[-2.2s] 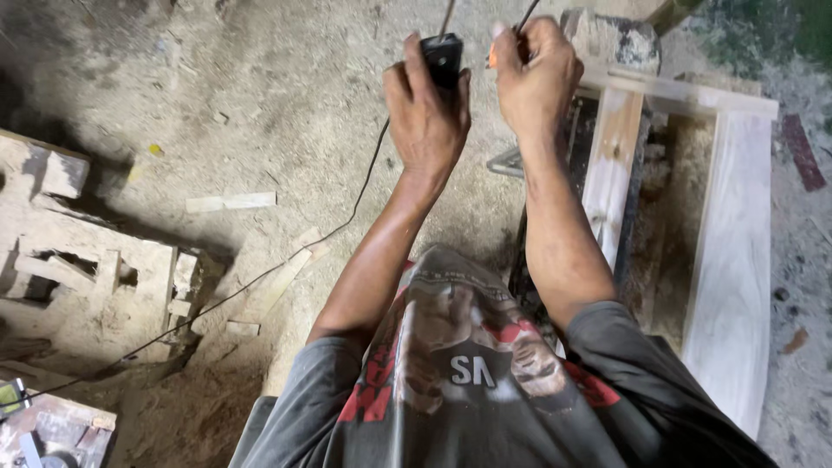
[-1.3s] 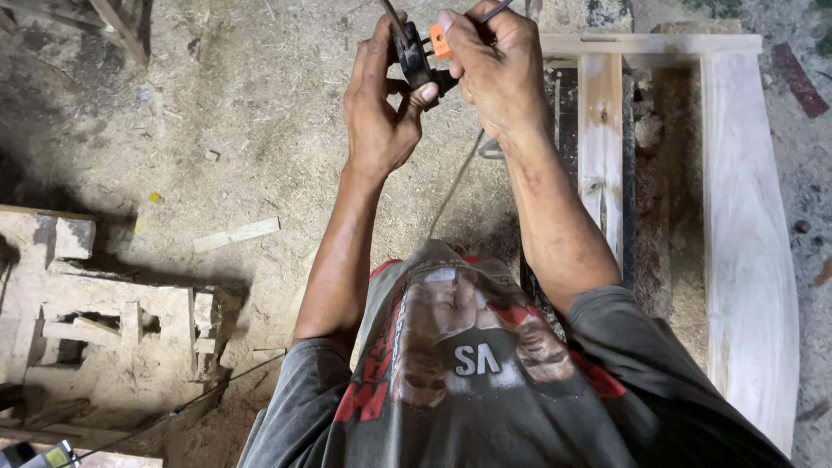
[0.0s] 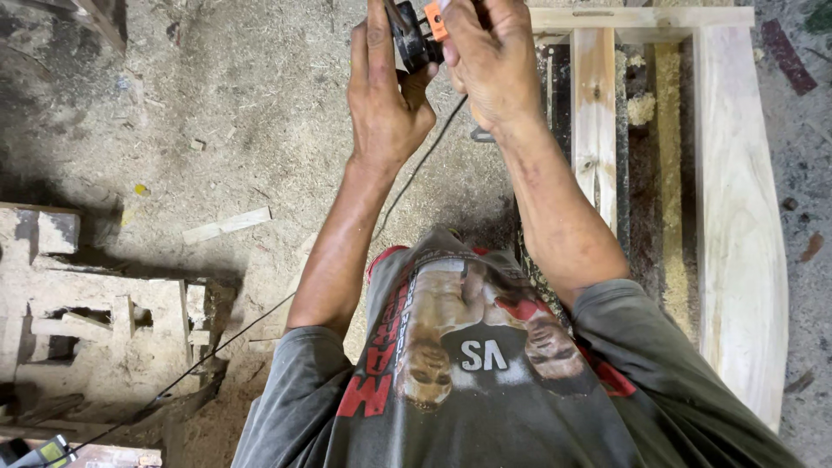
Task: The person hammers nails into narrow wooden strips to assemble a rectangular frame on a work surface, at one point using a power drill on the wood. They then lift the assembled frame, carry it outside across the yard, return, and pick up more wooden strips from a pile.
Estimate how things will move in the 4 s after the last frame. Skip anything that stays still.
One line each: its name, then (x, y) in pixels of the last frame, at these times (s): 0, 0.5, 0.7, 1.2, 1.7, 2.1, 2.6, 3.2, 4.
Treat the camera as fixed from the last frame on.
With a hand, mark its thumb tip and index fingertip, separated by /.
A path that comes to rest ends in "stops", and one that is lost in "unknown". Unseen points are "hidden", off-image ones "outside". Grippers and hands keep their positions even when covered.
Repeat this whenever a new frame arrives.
black power strip: (411, 39) (423, 109) (379, 104) hidden hidden hidden hidden hidden hidden
orange electrical plug: (435, 21) (412, 58) (403, 71) hidden hidden hidden hidden hidden hidden
bunch of nails: hidden hidden (531, 269) (500, 449) outside outside hidden hidden hidden
left hand: (422, 59)/outside (439, 124)/(387, 67) (469, 213)/(452, 176) (506, 460)/(511, 456) outside outside outside outside outside
right hand: (452, 5)/(450, 24) (568, 132)/(549, 147) (552, 254)/(538, 252) (528, 451)/(515, 432) outside outside outside outside outside

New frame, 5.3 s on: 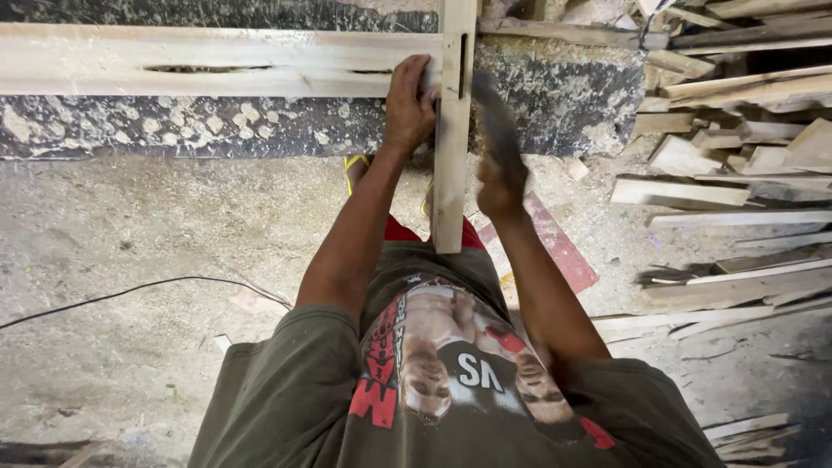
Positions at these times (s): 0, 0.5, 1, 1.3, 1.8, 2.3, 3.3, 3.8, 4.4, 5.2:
black claw hammer: (498, 127) (471, 118) (471, 121) (504, 122) (459, 129) (483, 153) (376, 119) (287, 148) (103, 158) outside
left hand: (435, 87)/(429, 46) (433, 97)/(431, 55) (433, 103)/(426, 64) (430, 103)/(425, 62) (425, 108)/(425, 68) (425, 65)/(409, 25) (310, 200)/(300, 198) (198, 239)/(200, 235) outside outside
right hand: (487, 158)/(481, 141) (471, 129)/(467, 137) (470, 139)/(468, 135) (489, 150)/(486, 129) (466, 149)/(465, 154) (472, 152)/(477, 168) (316, 167)/(299, 178) (167, 234)/(161, 247) outside outside

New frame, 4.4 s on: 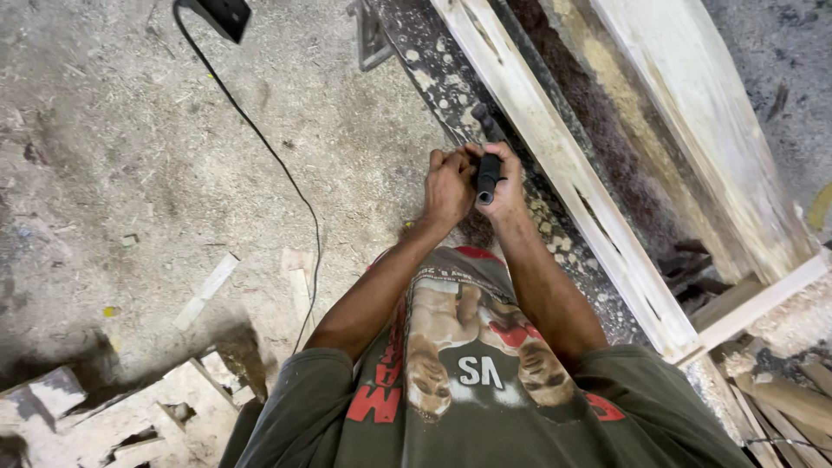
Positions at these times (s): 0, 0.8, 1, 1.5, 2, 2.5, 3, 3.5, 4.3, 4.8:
black claw hammer: (489, 161) (501, 12) outside (557, 105) (571, 335) (631, 437) outside outside outside outside
bunch of nails: hidden hidden hidden (544, 91) (567, 318) (628, 424) hidden hidden hidden hidden
left hand: (470, 167)/(468, 163) outside outside (556, 56)/(549, 63) (585, 314)/(577, 312) (647, 424)/(639, 419) outside outside outside outside
right hand: (490, 140)/(467, 142) outside outside (567, 97)/(562, 90) (583, 331)/(580, 322) (645, 436)/(642, 427) outside outside outside outside

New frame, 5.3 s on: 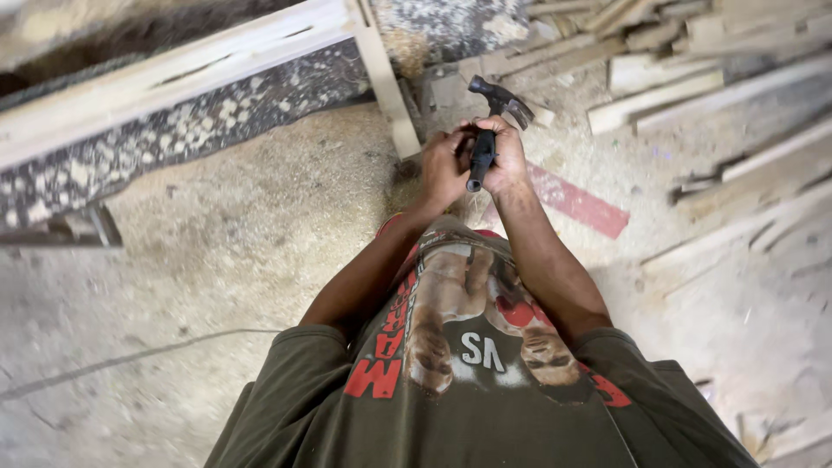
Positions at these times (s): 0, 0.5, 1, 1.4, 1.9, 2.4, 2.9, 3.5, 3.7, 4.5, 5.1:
black claw hammer: (485, 138) (513, 213) (520, 349) (521, 422) (521, 350) (482, 263) (298, 135) (80, 139) outside outside outside
left hand: (472, 149)/(470, 133) (519, 227)/(494, 226) (517, 373)/(503, 366) (518, 452)/(504, 442) (525, 389)/(514, 385) (474, 299)/(472, 297) (286, 156)/(293, 162) (83, 133)/(100, 149) (17, 101)/(26, 115) outside outside
right hand: (482, 122)/(470, 123) (515, 203)/(510, 202) (549, 353)/(533, 344) (547, 433)/(533, 420) (550, 345)/(533, 340) (492, 258)/(476, 254) (294, 112)/(282, 130) (50, 137)/(70, 144) outside outside outside

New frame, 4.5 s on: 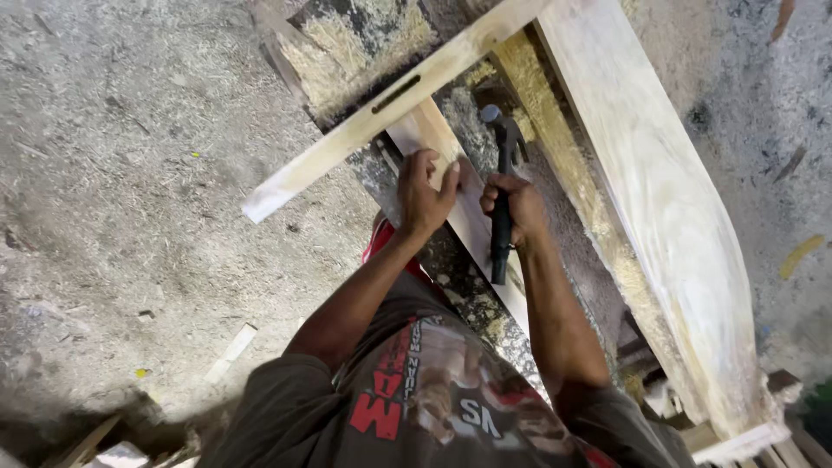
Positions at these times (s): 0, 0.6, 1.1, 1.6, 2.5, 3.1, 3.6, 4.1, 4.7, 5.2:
black claw hammer: (503, 182) (484, 147) outside outside outside (581, 201) (569, 221) (569, 174) (579, 144) (659, 72)
bunch of nails: hidden hidden hidden hidden hidden (560, 201) (552, 218) (554, 184) (557, 145) hidden
small metal nail: hidden hidden hidden hidden hidden hidden hidden hidden (571, 111) (524, 31)
left hand: (454, 167)/(437, 159) (455, 128)/(418, 87) (561, 58)/(504, 10) (572, 60)/(513, 17) (572, 48)/outside (561, 189)/(568, 179) (553, 213)/(551, 208) (564, 155)/(566, 149) (559, 109)/(565, 104) (521, 32)/(518, 24)
right hand: (495, 169)/(494, 178) (469, 142)/(476, 159) outside outside outside (590, 180)/(560, 163) (581, 206)/(551, 187) (577, 159)/(555, 142) (580, 132)/(573, 128) (638, 74)/(648, 85)

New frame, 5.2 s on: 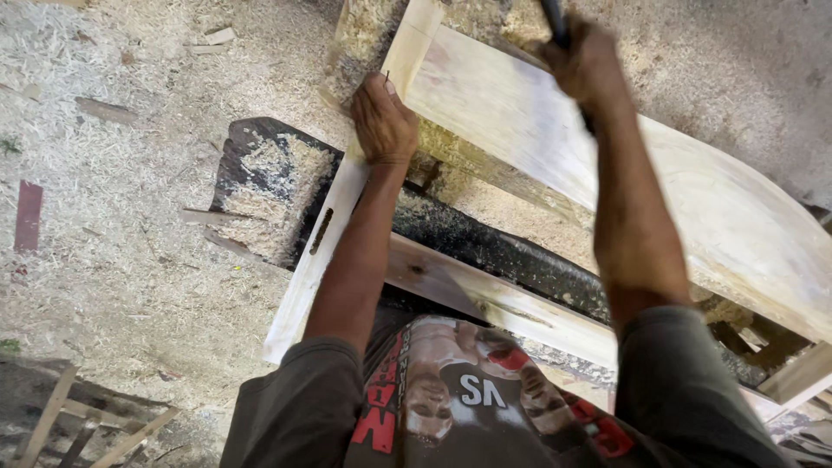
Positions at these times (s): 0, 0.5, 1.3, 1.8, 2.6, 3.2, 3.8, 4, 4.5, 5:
black claw hammer: (559, 29) (533, 60) (492, 109) (491, 127) (457, 82) (465, 78) (505, 76) (527, 92) (478, 79) (455, 77)
small metal nail: (387, 77) (383, 75) (374, 70) (415, 42) (421, 52) (427, 48) (430, 47) (430, 47) (430, 47) hidden
left hand: (385, 81)/(378, 73) (387, 82)/(381, 77) (373, 76)/(375, 72) (415, 38)/(419, 29) (422, 46)/(423, 39) (422, 48)/(423, 41) (458, 75)/(391, 28) stops
right hand: (535, 44)/(555, 46) outside (487, 105)/(488, 113) (502, 114)/(481, 147) (459, 97)/(462, 121) (465, 100)/(462, 118) (502, 127)/(489, 136) (494, 110)/(479, 129) (464, 96)/(462, 124) (454, 94)/(460, 106)

